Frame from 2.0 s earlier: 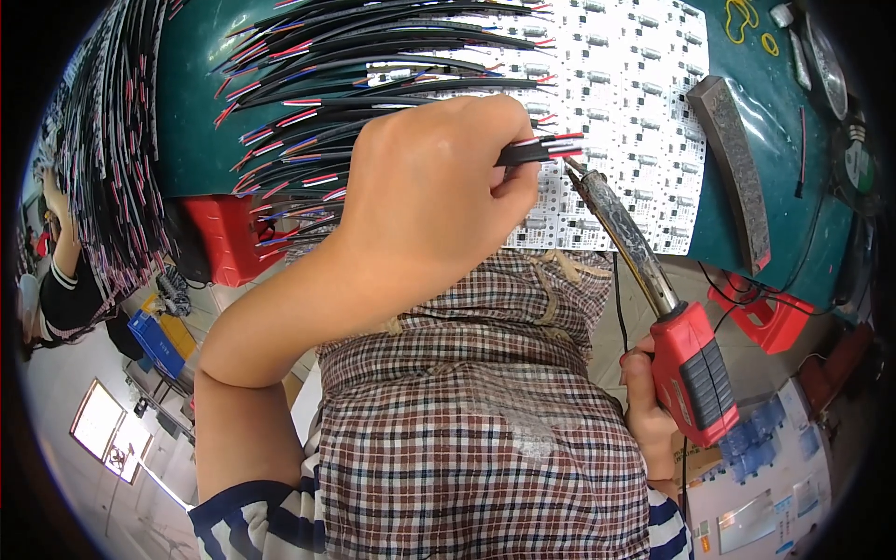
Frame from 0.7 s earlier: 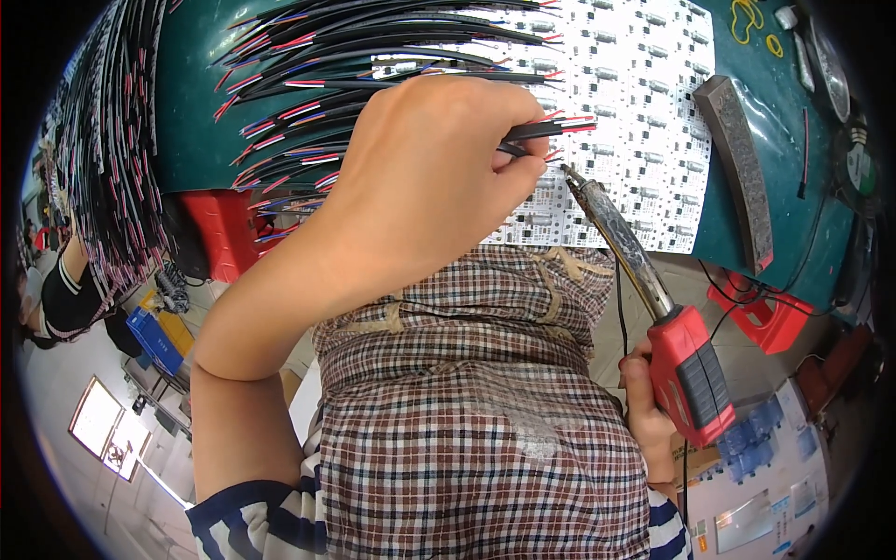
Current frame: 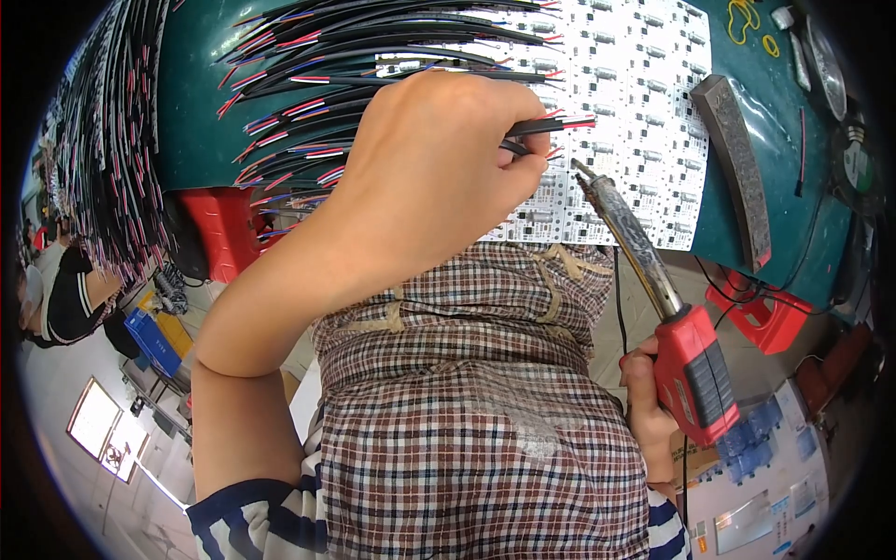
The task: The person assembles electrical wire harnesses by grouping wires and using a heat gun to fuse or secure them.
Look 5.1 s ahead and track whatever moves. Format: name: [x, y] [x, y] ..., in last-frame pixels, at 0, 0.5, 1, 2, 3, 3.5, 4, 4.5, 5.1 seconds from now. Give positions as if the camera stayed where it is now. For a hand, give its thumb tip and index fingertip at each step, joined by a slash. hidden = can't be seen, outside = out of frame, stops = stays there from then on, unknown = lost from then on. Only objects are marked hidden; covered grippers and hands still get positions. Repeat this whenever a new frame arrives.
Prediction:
red soldering gun: [683, 336] [695, 341] [695, 344] [665, 333] [675, 344] [678, 346] [667, 343] [680, 351] [688, 351]
bunch of black wires with red and white tips: [522, 129] [523, 126] [528, 89] [518, 199] [520, 177] [520, 177] [521, 172] [523, 172] [532, 116]
left hand: [525, 152]/[524, 138] [529, 150]/[521, 134] [545, 83]/[529, 75] [527, 188]/[517, 182] [537, 182]/[519, 171] [535, 182]/[519, 172] [533, 183]/[522, 173] [532, 182]/[521, 172] [539, 139]/[525, 126]
right hand: [626, 358]/[638, 354] [639, 360]/[645, 359] [643, 360]/[646, 361] [606, 366]/[623, 346] [612, 371]/[630, 352] [613, 376]/[629, 360] [609, 375]/[626, 356] [619, 375]/[631, 363] [621, 375]/[635, 361]

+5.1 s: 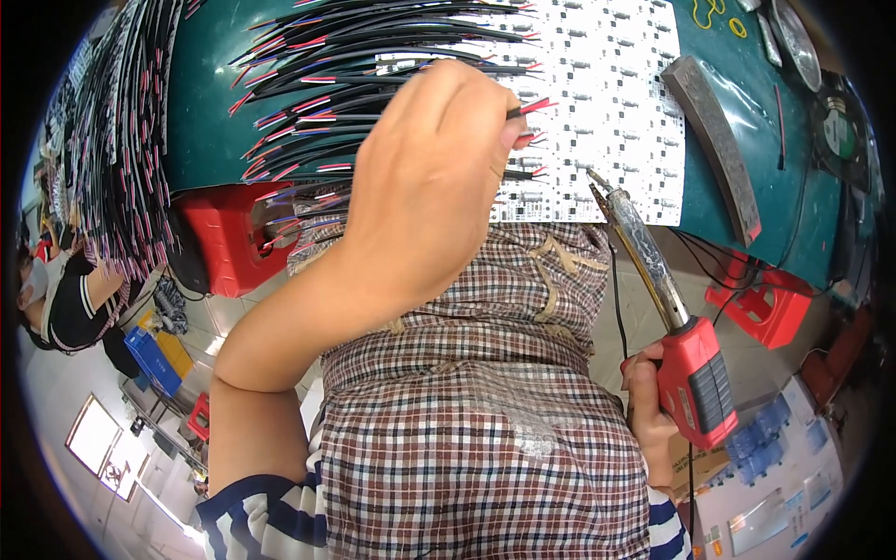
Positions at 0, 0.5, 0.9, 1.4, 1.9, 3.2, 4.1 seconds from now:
red soldering gun: [686, 342] [684, 344] [661, 338] [647, 325] [656, 334] [652, 338] [647, 336]
bunch of black wires with red and white tips: [512, 113] [517, 187] [510, 204] [507, 198] [508, 197] [521, 180] [526, 185]
left hand: [520, 134]/[506, 122] [523, 189]/[520, 171] [525, 202]/[506, 196] [513, 197]/[504, 187] [513, 195]/[499, 187] [524, 196]/[514, 177] [521, 203]/[507, 187]
right hand: [620, 370]/[633, 357] [619, 373]/[630, 357] [607, 371]/[622, 348] [599, 362]/[615, 342] [603, 367]/[618, 345] [601, 370]/[619, 352] [602, 369]/[616, 353]

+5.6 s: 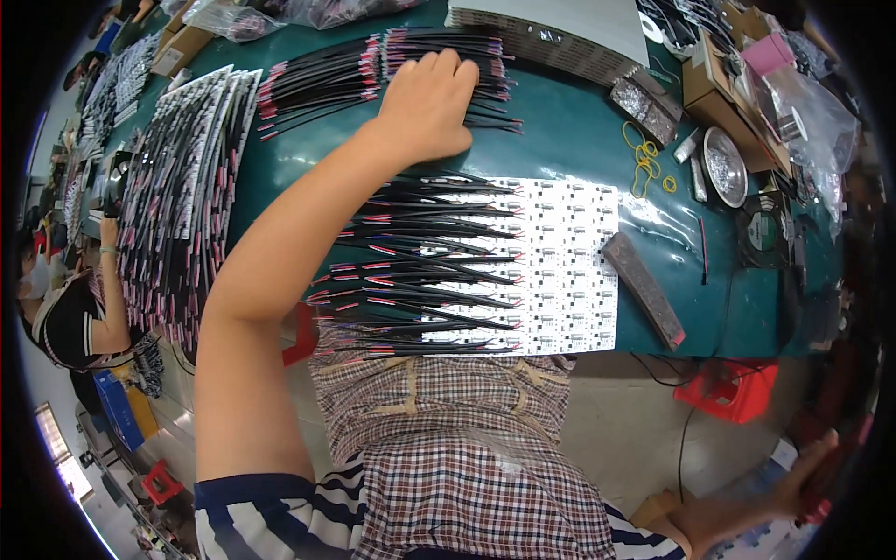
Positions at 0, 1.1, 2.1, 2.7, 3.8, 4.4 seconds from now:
red soldering gun: hidden [736, 320] [654, 308] [650, 300] [664, 303] [663, 309]
bunch of black wires with blue and brown tips: [445, 73] [473, 65] [511, 190] [518, 187] [527, 179] [516, 161]
left hand: [447, 116]/[454, 85] [467, 82]/[468, 81] [522, 198]/[509, 185] [523, 196]/[505, 184] [521, 187]/[502, 181] [515, 191]/[502, 182]

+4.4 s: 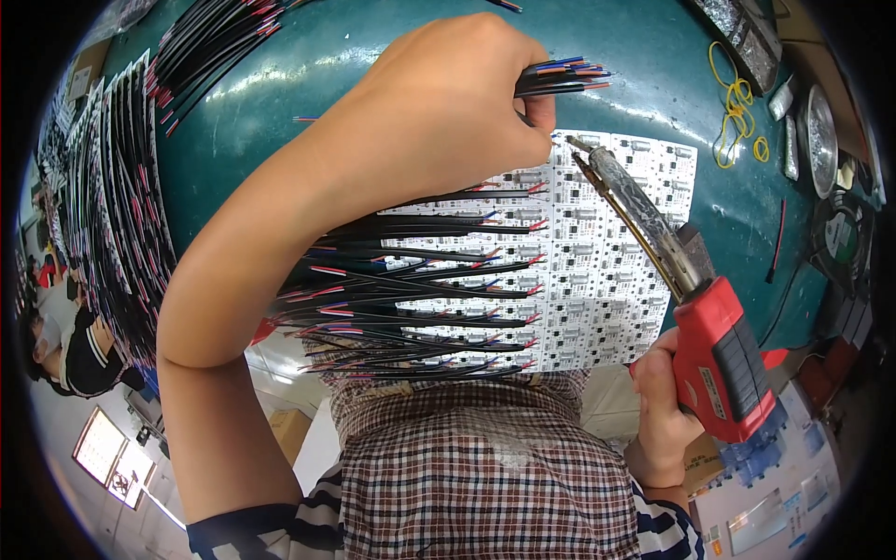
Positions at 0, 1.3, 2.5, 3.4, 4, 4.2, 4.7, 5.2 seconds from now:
red soldering gun: [704, 307] [717, 325] [685, 332] [697, 339] [706, 349] [690, 350] [661, 343] [660, 340]
bunch of black wires with blue and brown tips: [532, 81] [539, 22] [553, 170] [554, 184] [514, 76] [517, 192] [524, 195] [534, 200]
left hand: [529, 128]/[510, 112] [542, 49]/[526, 30] [532, 174]/[511, 169] [517, 194]/[509, 176] [531, 104]/[510, 83] [532, 190]/[514, 180] [527, 205]/[510, 191] [529, 207]/[510, 194]
right hand: [644, 352]/[665, 330] [654, 360]/[682, 334] [627, 371]/[648, 347] [631, 375]/[651, 357] [646, 376]/[661, 357] [633, 378]/[652, 360] [603, 380]/[622, 357] [607, 378]/[622, 359]

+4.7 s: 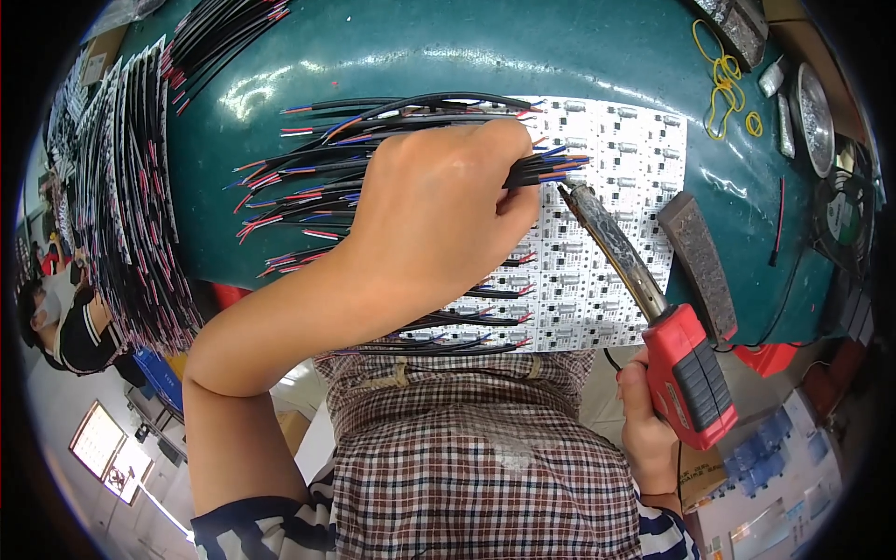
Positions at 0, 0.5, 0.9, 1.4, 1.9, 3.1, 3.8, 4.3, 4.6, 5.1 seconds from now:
red soldering gun: [669, 332] [669, 328] [674, 339] [681, 340] [668, 340] [698, 345] [657, 353] [646, 346] stops
bunch of black wires with blue and brown tips: [521, 171] [530, 175] [539, 173] [544, 180] [532, 161] [512, 129] [515, 205] [519, 213] stops
left hand: [524, 181]/[507, 166] [526, 182]/[506, 168] [522, 180]/[504, 170] [514, 187]/[503, 170] [519, 174]/[498, 172] [527, 145]/[504, 131] [520, 212]/[496, 208] [519, 213]/[496, 209] stops
right hand: [610, 373]/[629, 348] [614, 370]/[630, 350] [620, 373]/[633, 363] [624, 370]/[634, 362] [609, 376]/[627, 351] [639, 372]/[655, 356] [601, 382]/[617, 360] [592, 377]/[608, 356] stops

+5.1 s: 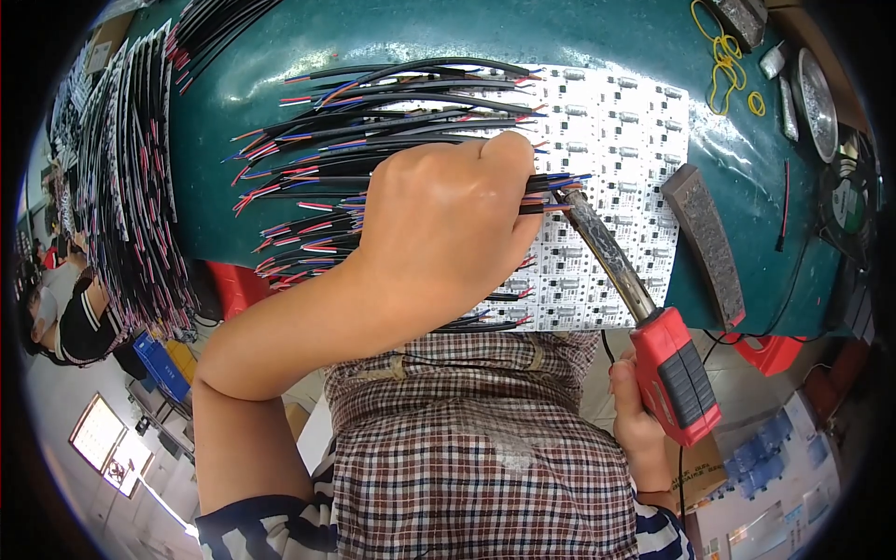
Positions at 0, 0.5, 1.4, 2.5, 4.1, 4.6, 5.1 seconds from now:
red soldering gun: [658, 336] [661, 347] [659, 347] [687, 352] [652, 358] [640, 355] [668, 363]
bunch of black wires with blue and brown tips: [532, 190] [535, 184] [528, 172] [520, 148] [520, 197] [529, 194] [518, 184]
left hand: [520, 193]/[504, 186] [517, 192]/[505, 177] [518, 180]/[502, 174] [529, 172]/[521, 147] [517, 204]/[503, 193] [513, 209]/[502, 196] [527, 204]/[515, 186]
right hand: [600, 370]/[617, 346] [603, 377]/[619, 354] [601, 377]/[617, 358] [627, 374]/[644, 360] [592, 388]/[610, 370] [590, 385]/[605, 366] [606, 388]/[616, 379]

